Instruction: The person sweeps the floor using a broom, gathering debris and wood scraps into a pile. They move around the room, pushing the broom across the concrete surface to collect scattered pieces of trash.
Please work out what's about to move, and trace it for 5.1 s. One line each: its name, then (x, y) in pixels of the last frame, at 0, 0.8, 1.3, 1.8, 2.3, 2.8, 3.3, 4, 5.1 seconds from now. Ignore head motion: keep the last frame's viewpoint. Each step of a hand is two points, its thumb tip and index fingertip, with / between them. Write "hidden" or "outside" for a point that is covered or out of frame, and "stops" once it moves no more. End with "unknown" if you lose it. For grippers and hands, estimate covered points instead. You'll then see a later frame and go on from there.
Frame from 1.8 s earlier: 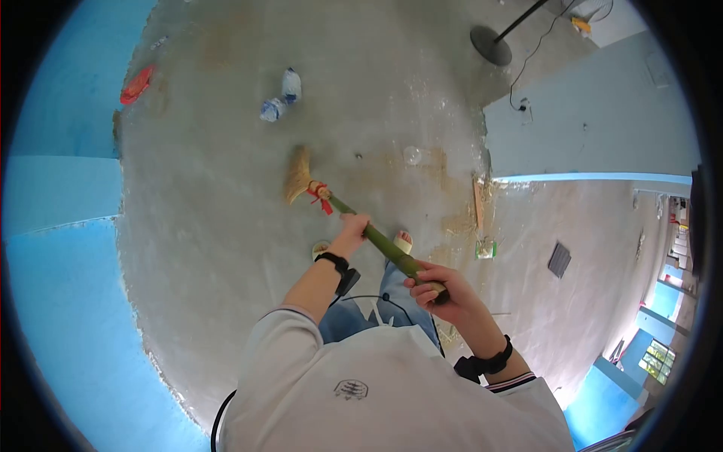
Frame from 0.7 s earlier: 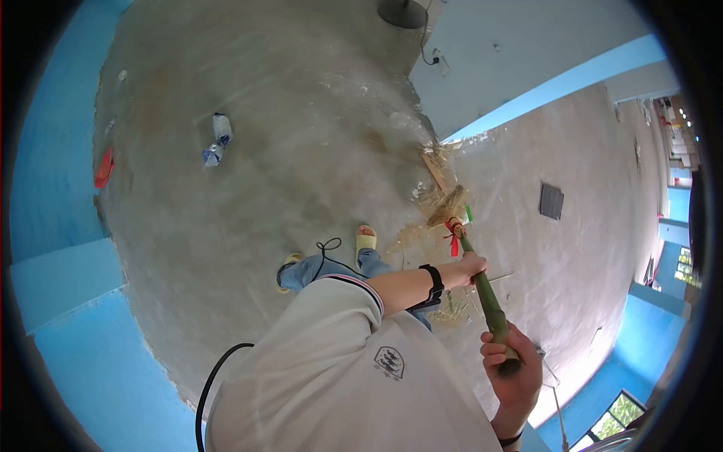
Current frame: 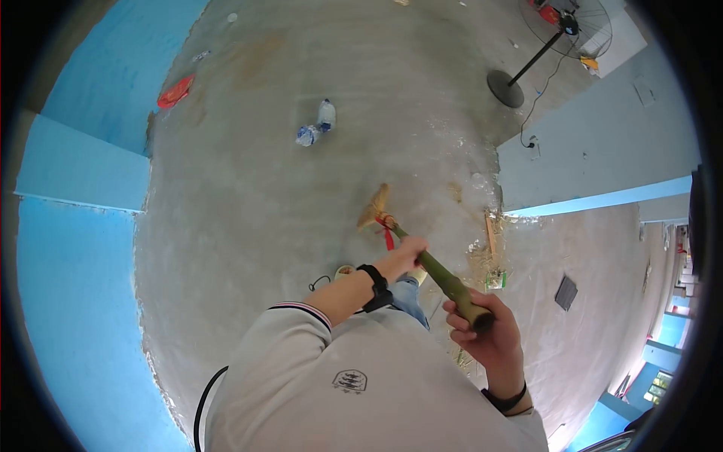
straw broom with green bamboo handle: (408, 241) (480, 230) (567, 292) (500, 213) (494, 220) (559, 288) (537, 252) (491, 124) (523, 288)
flat wooden slat: (491, 235) (491, 235) (491, 235) (491, 235) (491, 235) (491, 235) (491, 235) (491, 235) (548, 259)
green and white packet: (497, 279) (497, 279) (497, 279) (497, 279) (497, 279) (497, 279) (497, 279) (497, 279) (555, 262)
pile of straw and wood shavings: (486, 262) (486, 262) (507, 256) (498, 253) (498, 253) (506, 256) (488, 259) (488, 259) (560, 246)
left hand: (427, 247)/(423, 247) (482, 250)/(468, 249) (546, 296)/(545, 293) (480, 228)/(471, 222) (492, 243)/(470, 235) (544, 294)/(543, 292) (516, 251)/(512, 245) (482, 146)/(470, 138) (508, 316)/(497, 294)
right hand: (479, 296)/(460, 290) (551, 276)/(536, 266) (608, 312)/(601, 304) (572, 264)/(559, 252) (558, 260)/(547, 252) (601, 309)/(593, 305) (592, 303)/(584, 292) (541, 166)/(529, 157) (549, 352)/(543, 342)

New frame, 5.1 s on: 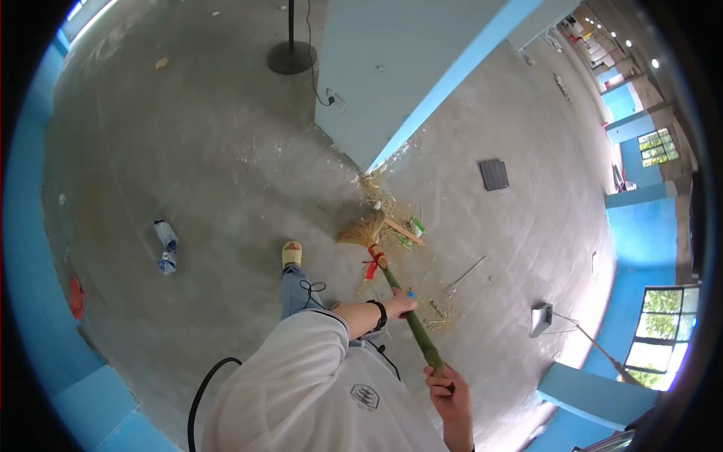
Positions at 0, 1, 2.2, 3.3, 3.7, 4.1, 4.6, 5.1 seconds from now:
straw broom with green bamboo handle: (395, 287) (284, 225) (428, 278) (192, 108) (235, 104) (296, 145) (358, 230) (230, 148)
pile of straw and wood shavings: (391, 229) (366, 208) (407, 225) (322, 136) (322, 136) (322, 136) (365, 177) (388, 219)
left hand: (413, 305)/(389, 288) (305, 233)/(293, 230) (431, 286)/(415, 278) (208, 126)/(205, 126) (265, 123)/(246, 128) (333, 181)/(308, 171) (391, 269)/(366, 256) (258, 172)/(253, 173)
right hand: (447, 370)/(436, 358) (351, 294)/(339, 274) (491, 350)/(473, 329) (203, 98)/(201, 99) (261, 86)/(261, 89) (331, 186)/(328, 187) (415, 308)/(407, 288) (258, 160)/(258, 153)

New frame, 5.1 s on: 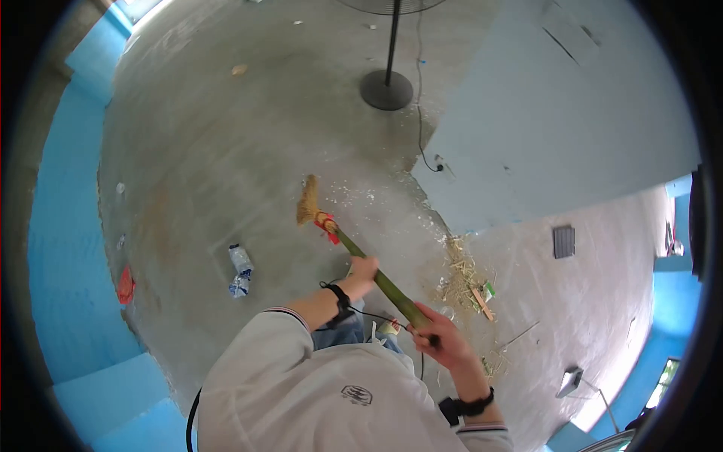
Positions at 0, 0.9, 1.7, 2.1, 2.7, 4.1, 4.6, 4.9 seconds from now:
straw broom with green bamboo handle: (358, 253) (416, 289) (477, 363) (462, 334) (490, 306) (531, 423) (523, 448) outside
flat wooden slat: (481, 302) (481, 302) (481, 302) (481, 302) (481, 302) (553, 409) (484, 306) (484, 306)
green and white packet: (487, 290) (487, 290) (487, 290) (487, 290) (487, 290) (557, 405) (488, 294) (488, 294)
pile of straw and wood shavings: (464, 281) (464, 281) (464, 281) (464, 281) (464, 281) (549, 409) (470, 291) (470, 291)
left hand: (373, 261)/(366, 259) (433, 326)/(428, 317) (462, 365)/(457, 360) (445, 327)/(442, 324) (473, 317)/(470, 313) (518, 412)/(516, 410) outside outside
right hand: (421, 330)/(412, 306) (466, 373)/(457, 361) (490, 428)/(490, 413) (478, 396)/(475, 380) (511, 359)/(513, 356) (533, 451)/(531, 443) (529, 445)/(522, 437) (492, 441)/(488, 442)

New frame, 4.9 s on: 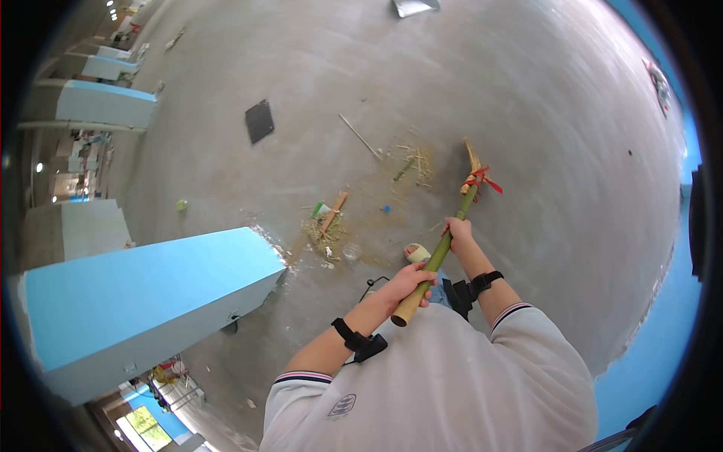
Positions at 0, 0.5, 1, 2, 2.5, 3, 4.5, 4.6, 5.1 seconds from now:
straw broom with green bamboo handle: (458, 219) (468, 231) (378, 253) (392, 322) (314, 329) (353, 364) (356, 372) (374, 375) (332, 345)
small blue bottle cap: (386, 209) (386, 209) (386, 209) (386, 209) (327, 275) (345, 205) stops
short green bamboo scrap: (403, 169) (403, 169) (394, 187) (379, 182) stops
left hand: (436, 277)/(436, 267) (429, 284)/(433, 274) (332, 318)/(341, 307) (332, 360)/(344, 354) (270, 386)/(280, 376) (301, 388)/(314, 381) (310, 402)/(320, 395) (326, 402)/(335, 396) (279, 389)/(291, 381)
right hand: (444, 217)/(451, 218) (455, 229)/(459, 232) (365, 256)/(383, 252) (384, 313)/(388, 311) (307, 325)/(329, 318) (361, 347)/(361, 349) (371, 353)/(371, 355) (385, 355)/(385, 357) (327, 334)/(334, 332)

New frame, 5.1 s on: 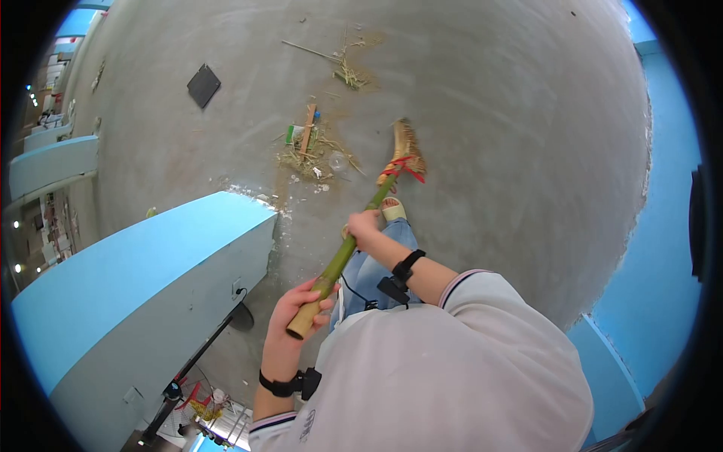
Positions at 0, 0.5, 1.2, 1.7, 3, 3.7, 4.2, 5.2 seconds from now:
straw broom with green bamboo handle: (372, 208) (339, 206) (515, 152) (340, 74) (553, 35) outside outside (345, 34)
flat wooden slat: (307, 129) (307, 129) (307, 129) (307, 129) (307, 129) (307, 129) (307, 129) (291, 21)
green and white packet: (294, 136) (294, 136) (294, 136) (294, 136) (294, 136) (294, 136) (294, 136) (278, 21)
pile of straw and wood shavings: (310, 155) (323, 158) (305, 150) (305, 150) (305, 150) (305, 150) (305, 150) (300, 113)
left hand: (320, 297)/(334, 279) (298, 326)/(306, 290) (496, 184)/(494, 178) (285, 121)/(298, 115) (550, 12)/(544, 21) outside outside (421, 21)/(409, 30)
right hand: (355, 216)/(363, 214) (315, 212)/(322, 205) (496, 155)/(497, 157) (317, 107)/(343, 105) (526, 47)/(523, 48) (369, 7)/(379, 13) outside (355, 81)/(355, 78)

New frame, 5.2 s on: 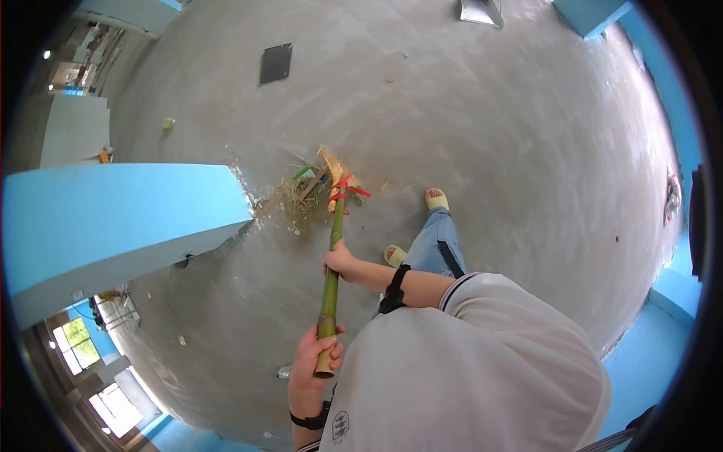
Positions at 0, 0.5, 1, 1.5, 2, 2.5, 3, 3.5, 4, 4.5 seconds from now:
straw broom with green bamboo handle: (337, 235) (420, 218) (354, 248) (269, 297) (344, 279) (306, 300) (380, 288) (294, 310) (316, 332) (452, 320)
pile of straw and wood shavings: (305, 193) (302, 196) (302, 196) (264, 234) (256, 246) (271, 245) (264, 260) (290, 223) (303, 203) (303, 203)
left hand: (332, 339)/(333, 324) (383, 297)/(391, 286) (304, 321)/(313, 312) (233, 366)/(241, 356) (292, 351)/(301, 343) (271, 385)/(280, 373) (334, 359)/(345, 346) (271, 381)/(277, 369) (274, 394)/(284, 381) (401, 384)/(408, 370)
right hand: (326, 257)/(335, 243) (410, 225)/(417, 218) (351, 252)/(359, 250) (274, 295)/(293, 282) (342, 278)/(358, 271) (300, 306)/(318, 292) (379, 280)/(380, 279) (293, 308)/(300, 300) (322, 312)/(329, 311) (453, 296)/(453, 295)

